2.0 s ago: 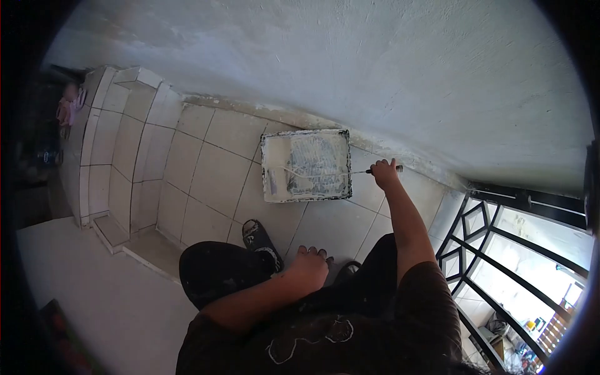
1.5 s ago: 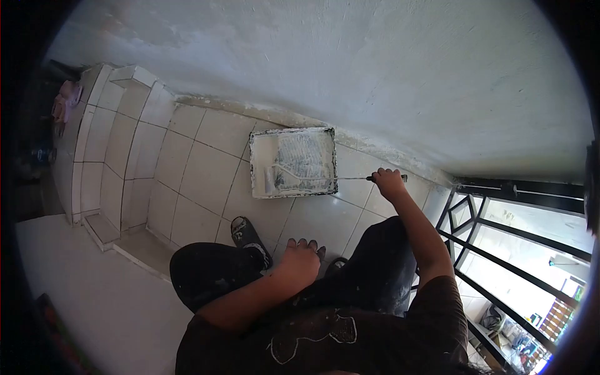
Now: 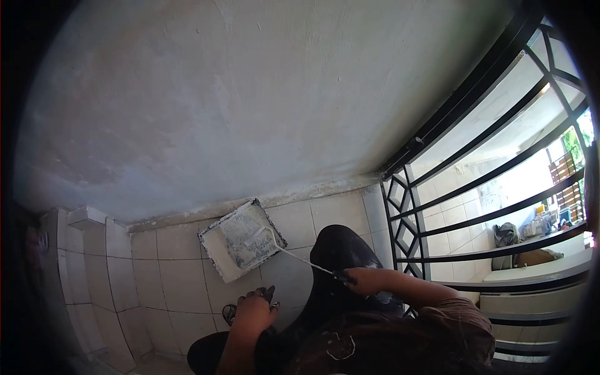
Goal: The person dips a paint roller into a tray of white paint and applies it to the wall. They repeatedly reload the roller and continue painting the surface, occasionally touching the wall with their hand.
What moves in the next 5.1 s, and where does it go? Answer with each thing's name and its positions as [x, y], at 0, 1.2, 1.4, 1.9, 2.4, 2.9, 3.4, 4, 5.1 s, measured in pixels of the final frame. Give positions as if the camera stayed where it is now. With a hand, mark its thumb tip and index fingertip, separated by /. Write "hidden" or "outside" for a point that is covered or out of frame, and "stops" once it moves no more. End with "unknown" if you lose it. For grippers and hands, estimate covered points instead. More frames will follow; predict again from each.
long-handled white paint roller: [300, 259] [279, 271] [282, 268] [313, 222] [332, 180] [320, 169] [322, 171] [304, 200] [296, 203]
left hand: [277, 307]/[271, 289] [276, 307]/[270, 288] [276, 305]/[270, 286] [268, 281]/[259, 273] [264, 260]/[256, 256] [266, 264]/[262, 257] [271, 265]/[270, 257] [270, 270]/[275, 256] [255, 275]/[260, 258]
right hand: [347, 286]/[344, 282] [328, 298]/[324, 292] [330, 299]/[327, 292] [358, 309]/[361, 294] [333, 283]/[339, 277] [320, 265]/[327, 258] [319, 260]/[325, 255] [306, 275]/[310, 274] [300, 278]/[301, 279]

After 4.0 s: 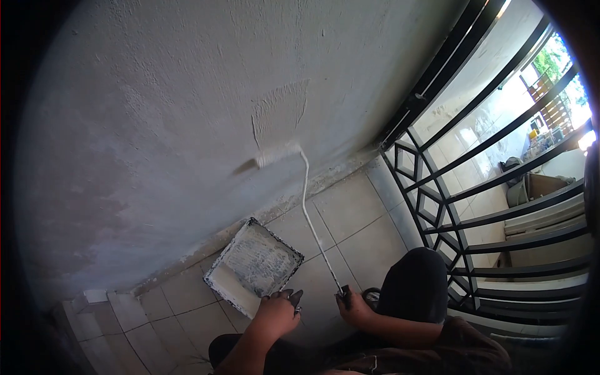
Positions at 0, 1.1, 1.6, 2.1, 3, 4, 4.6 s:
long-handled white paint roller: [308, 217] [308, 221] [309, 215] [314, 190] [311, 141] [295, 185] [295, 211]
left hand: [297, 314]/[297, 294] [284, 332]/[282, 309] unknown
right hand: [338, 299]/[342, 296] [332, 304]/[334, 304] [335, 295]/[340, 294] [331, 280]/[337, 278] [329, 251]/[333, 247] [316, 260]/[322, 252] [322, 278]/[325, 273]

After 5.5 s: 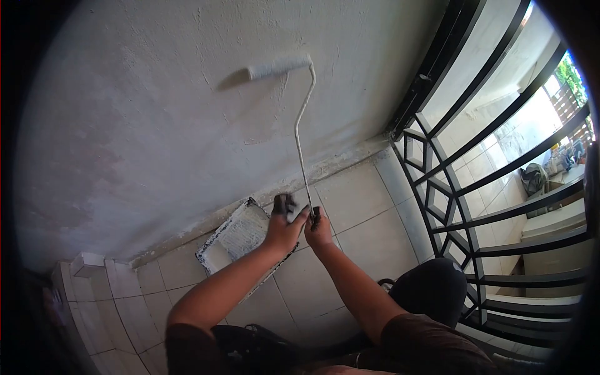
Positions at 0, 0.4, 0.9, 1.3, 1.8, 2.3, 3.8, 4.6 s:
long-handled white paint roller: [297, 136] [302, 172] [307, 191] [262, 137] [237, 108] [266, 156] [287, 169] [295, 208]
left hand: [303, 209]/[296, 202] [314, 210]/[314, 208] [321, 225]/[323, 232] [279, 194]/[287, 199] [252, 171]/[259, 184] [278, 200]/[283, 207] [296, 206]/[300, 212] [304, 235]/[307, 239]
right hand: [308, 216]/[311, 213] [305, 242]/[313, 231] [317, 256]/[326, 249] [285, 237]/[295, 210] [263, 226]/[262, 222] [284, 240]/[285, 241] [300, 247]/[304, 242] [307, 273]/[311, 279]

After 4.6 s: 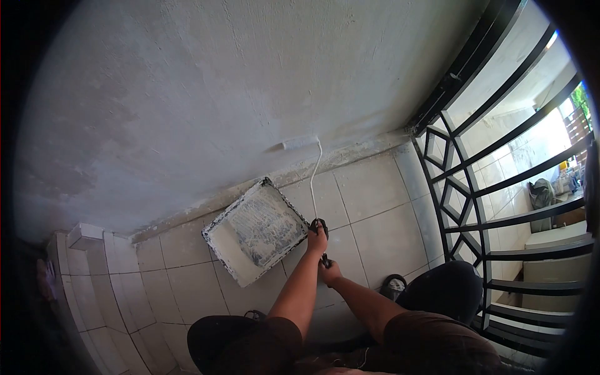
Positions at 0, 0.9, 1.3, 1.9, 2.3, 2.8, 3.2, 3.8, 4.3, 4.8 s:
long-handled white paint roller: [312, 192] [322, 134] [322, 161] [319, 191] [320, 193] [326, 150] [341, 64] [324, 165] [324, 85] [295, 76]
left hand: [319, 221]/[322, 226] [326, 180]/[327, 188] [327, 195]/[328, 201] [327, 219]/[330, 226] [328, 220]/[332, 226] [333, 190]/[335, 197] [341, 121]/[348, 126] [332, 201]/[333, 208] [330, 151]/[331, 162] [308, 134]/[309, 147]
right hand: [318, 261]/[321, 268] [316, 223]/[317, 225] [321, 235]/[323, 237] [326, 260]/[329, 264] [327, 261]/[329, 267] [324, 233]/[330, 231] [320, 187]/[319, 190] [328, 242]/[329, 244] [309, 199]/[309, 197] [301, 190]/[302, 195]

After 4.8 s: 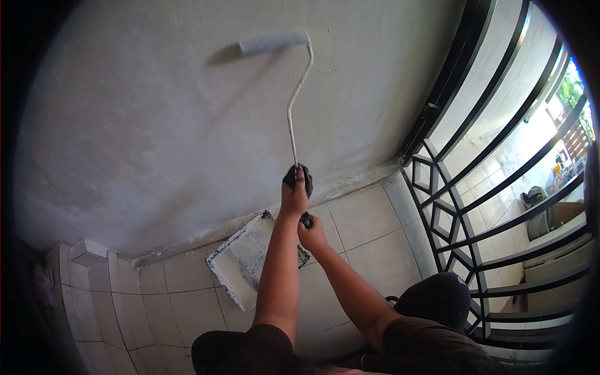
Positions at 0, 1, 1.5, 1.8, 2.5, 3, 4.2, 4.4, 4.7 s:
long-handled white paint roller: [290, 120] [306, 219] [274, 132] [238, 115] [283, 213] [315, 178] [307, 210] [308, 217] [310, 216]
left hand: [301, 169]/[302, 180] [317, 248]/[319, 254] [303, 204]/[297, 192] [276, 189]/[266, 176] [307, 246]/[298, 243] [327, 231]/[315, 221] [328, 244]/[320, 243] [330, 249]/[323, 250] [334, 249]/[328, 251]
right hand: [297, 219]/[299, 224] [319, 286]/[320, 290] [284, 237]/[285, 232] [269, 229]/[267, 230] [297, 279]/[299, 282] [296, 252]/[299, 242] [316, 276]/[318, 281] [320, 282]/[322, 286] [327, 283]/[329, 285]

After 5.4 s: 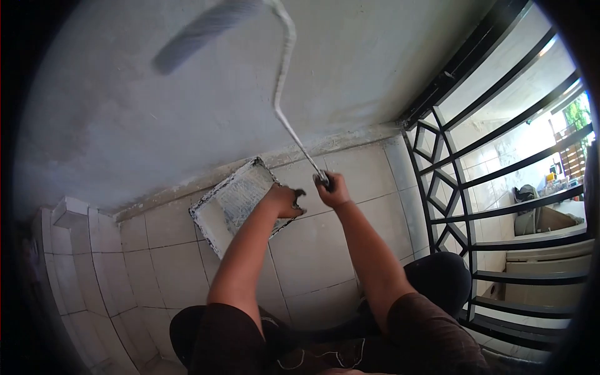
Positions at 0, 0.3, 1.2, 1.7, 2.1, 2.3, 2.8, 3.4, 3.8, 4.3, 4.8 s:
long-handled white paint roller: [278, 108] [240, 176] [268, 218] [267, 211] [268, 211] [263, 207] [313, 213] [339, 158] [335, 158] [335, 154] [333, 175]
left hand: [299, 214]/[299, 199] [290, 311]/[292, 299] [273, 317]/[284, 309] [272, 317]/[283, 309] [273, 319]/[284, 311] [275, 318]/[285, 310] [284, 316]/[291, 303] [302, 284]/[315, 270] [349, 191]/[337, 173] [347, 172]/[344, 164] [337, 192]/[335, 182]
right hand: [315, 181]/[318, 182] [337, 165]/[341, 161] [321, 192]/[322, 187] [318, 186]/[320, 181] [319, 187]/[321, 182] [328, 183]/[330, 178] [389, 213]/[389, 207] [379, 223]/[382, 218] [363, 224]/[365, 220] [349, 226]/[352, 223] [351, 241]/[354, 239]

